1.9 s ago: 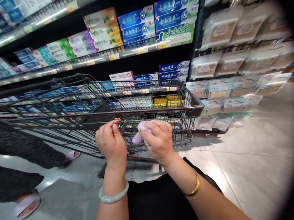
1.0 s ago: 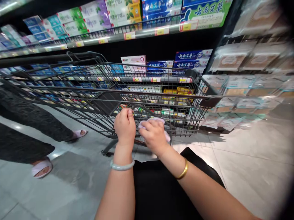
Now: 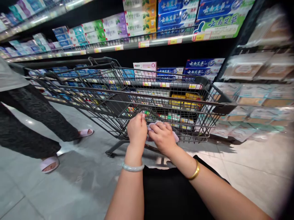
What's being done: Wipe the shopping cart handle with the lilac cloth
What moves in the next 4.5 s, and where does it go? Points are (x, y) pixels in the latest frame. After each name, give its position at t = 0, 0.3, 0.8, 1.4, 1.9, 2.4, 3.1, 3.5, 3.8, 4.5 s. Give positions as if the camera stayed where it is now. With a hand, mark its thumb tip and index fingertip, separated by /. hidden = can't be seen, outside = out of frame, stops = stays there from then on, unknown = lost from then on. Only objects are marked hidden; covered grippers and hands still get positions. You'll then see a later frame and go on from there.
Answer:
lilac cloth: (161, 131) (158, 134) (169, 133) (164, 132) (166, 130) (170, 128) (194, 124) (196, 122) (191, 125) (176, 121)
black wire shopping cart: (133, 107) (133, 105) (132, 106) (131, 105) (131, 105) (133, 104) (143, 103) stops
left hand: (142, 116)/(144, 117) (142, 116)/(144, 118) (142, 116)/(145, 118) (143, 116)/(146, 118) (143, 115)/(145, 118) (144, 114)/(140, 112) (187, 123)/(185, 111) (190, 128)/(195, 120) (189, 128)/(193, 121) (176, 123)/(177, 116)
right hand: (148, 136)/(149, 137) (154, 135)/(155, 136) (156, 137)/(158, 138) (160, 133)/(159, 134) (167, 131)/(164, 133) (174, 127)/(169, 127) (217, 122)/(201, 113) (218, 118)/(206, 116) (212, 118)/(205, 109) (199, 117)/(197, 107)

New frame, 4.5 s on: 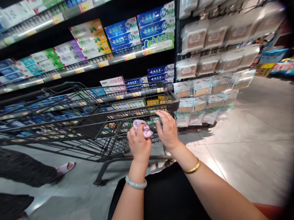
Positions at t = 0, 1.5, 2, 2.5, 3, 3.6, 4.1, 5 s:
lilac cloth: (143, 129) (139, 128) (127, 121) (125, 125) (119, 130) (84, 128) (96, 130) (60, 152)
black wire shopping cart: (105, 122) (102, 123) (104, 121) (106, 121) (106, 121) (108, 124) (107, 126) (100, 131)
left hand: (144, 131)/(142, 125) (142, 130)/(142, 124) (133, 125)/(131, 121) (127, 133)/(127, 125) (116, 135)/(113, 125) (96, 134)/(88, 125) (94, 137)/(89, 129) (66, 154)/(55, 148)
right hand: (159, 121)/(155, 112) (145, 107)/(145, 109) (146, 105)/(147, 110) (150, 102)/(152, 108) (110, 112)/(123, 119) (95, 115)/(113, 120) (97, 115)/(114, 120) (99, 125)/(121, 129)

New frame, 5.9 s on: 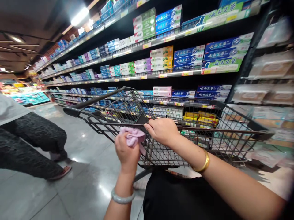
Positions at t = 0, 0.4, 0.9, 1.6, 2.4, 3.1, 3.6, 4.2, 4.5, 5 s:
lilac cloth: (133, 136) (125, 141) (119, 148) (141, 162) (150, 159) (164, 162) (174, 157) (166, 147) (176, 153) (173, 140)
black wire shopping cart: (158, 128) (155, 131) (145, 132) (135, 139) (135, 136) (142, 133) stops
left hand: (134, 140)/(129, 135) (128, 143)/(122, 138) (121, 149)/(114, 144) (142, 170)/(142, 159) (151, 163)/(151, 156) (166, 166)/(169, 161) (173, 161)/(175, 153) (168, 148)/(167, 143) (175, 150)/(176, 147) (173, 145)/(175, 138)
right hand: (145, 125)/(152, 128) (141, 128)/(150, 130) (133, 133)/(141, 131) (123, 139)/(132, 135) (160, 130)/(166, 130) (157, 129)/(162, 128) (157, 128)/(162, 128) (157, 128)/(162, 128) (157, 128)/(162, 129) (184, 121)/(187, 127)

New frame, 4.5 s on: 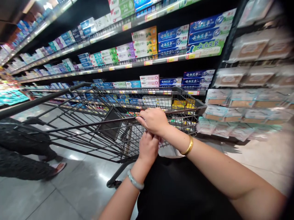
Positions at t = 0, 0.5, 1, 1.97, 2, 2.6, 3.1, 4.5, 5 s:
lilac cloth: (158, 139) (155, 128) (167, 125) (163, 129) (162, 130) (184, 117) (188, 111) (173, 123) (173, 128)
black wire shopping cart: (122, 124) (121, 124) (124, 122) (127, 121) (127, 121) (134, 119) (131, 120) (128, 122) (126, 123)
left hand: (157, 137)/(158, 134) (154, 132)/(156, 126) (169, 131)/(170, 126) (176, 133)/(178, 131) (176, 134)/(178, 132) (178, 119)/(179, 110) (177, 110)/(163, 115) stops
right hand: (136, 118)/(143, 118) (163, 109)/(168, 114) (166, 110)/(168, 115) (172, 114)/(168, 111) (173, 115)/(168, 110) (182, 122)/(180, 112) (187, 116)/(182, 109) (171, 128)/(167, 123) (174, 133)/(168, 129)

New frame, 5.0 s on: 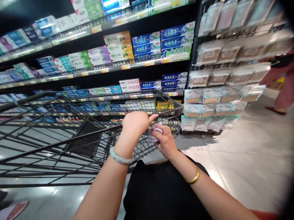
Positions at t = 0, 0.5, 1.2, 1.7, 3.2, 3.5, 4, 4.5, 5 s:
lilac cloth: (155, 133) (174, 141) (169, 115) (158, 121) (120, 114) (109, 120) (114, 115) (124, 119) (133, 126)
black wire shopping cart: (99, 138) (96, 138) (96, 137) (90, 143) (57, 160) (61, 159) (62, 149) (88, 143) (90, 144)
left hand: (157, 115)/(143, 122) (157, 115)/(143, 123) (157, 115)/(143, 123) (152, 120)/(137, 128) (88, 131)/(83, 138) (88, 130)/(83, 138) (103, 119)/(103, 123) (114, 114)/(110, 121) (118, 113)/(112, 120)
right hand: (157, 138)/(150, 135) (176, 139)/(172, 132) (171, 123)/(167, 113) (159, 124)/(155, 117) (121, 117)/(115, 116) (108, 125)/(97, 121) (117, 120)/(112, 113) (125, 126)/(122, 119) (130, 128)/(129, 121)

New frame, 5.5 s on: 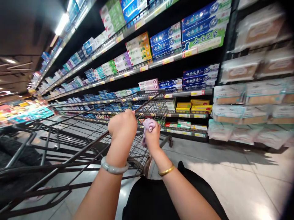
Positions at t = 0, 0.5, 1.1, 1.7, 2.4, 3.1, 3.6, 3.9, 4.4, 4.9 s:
lilac cloth: (148, 128) (152, 132) (143, 130) (144, 134) (147, 141) (131, 148) (132, 151) (144, 146) (147, 147) hidden
black wire shopping cart: (106, 139) (106, 141) (104, 140) (106, 146) (98, 147) stops
left hand: (133, 112)/(128, 118) (135, 113)/(132, 116) (136, 114)/(132, 116) (119, 126)/(114, 131) (121, 124)/(116, 129) stops
right hand: (149, 129)/(148, 122) (150, 133)/(149, 125) (145, 136)/(143, 129) (143, 137)/(141, 131) (145, 144)/(143, 137) (133, 153)/(129, 147) (133, 155)/(130, 150) (145, 148)/(143, 144) (148, 149)/(149, 142) unknown

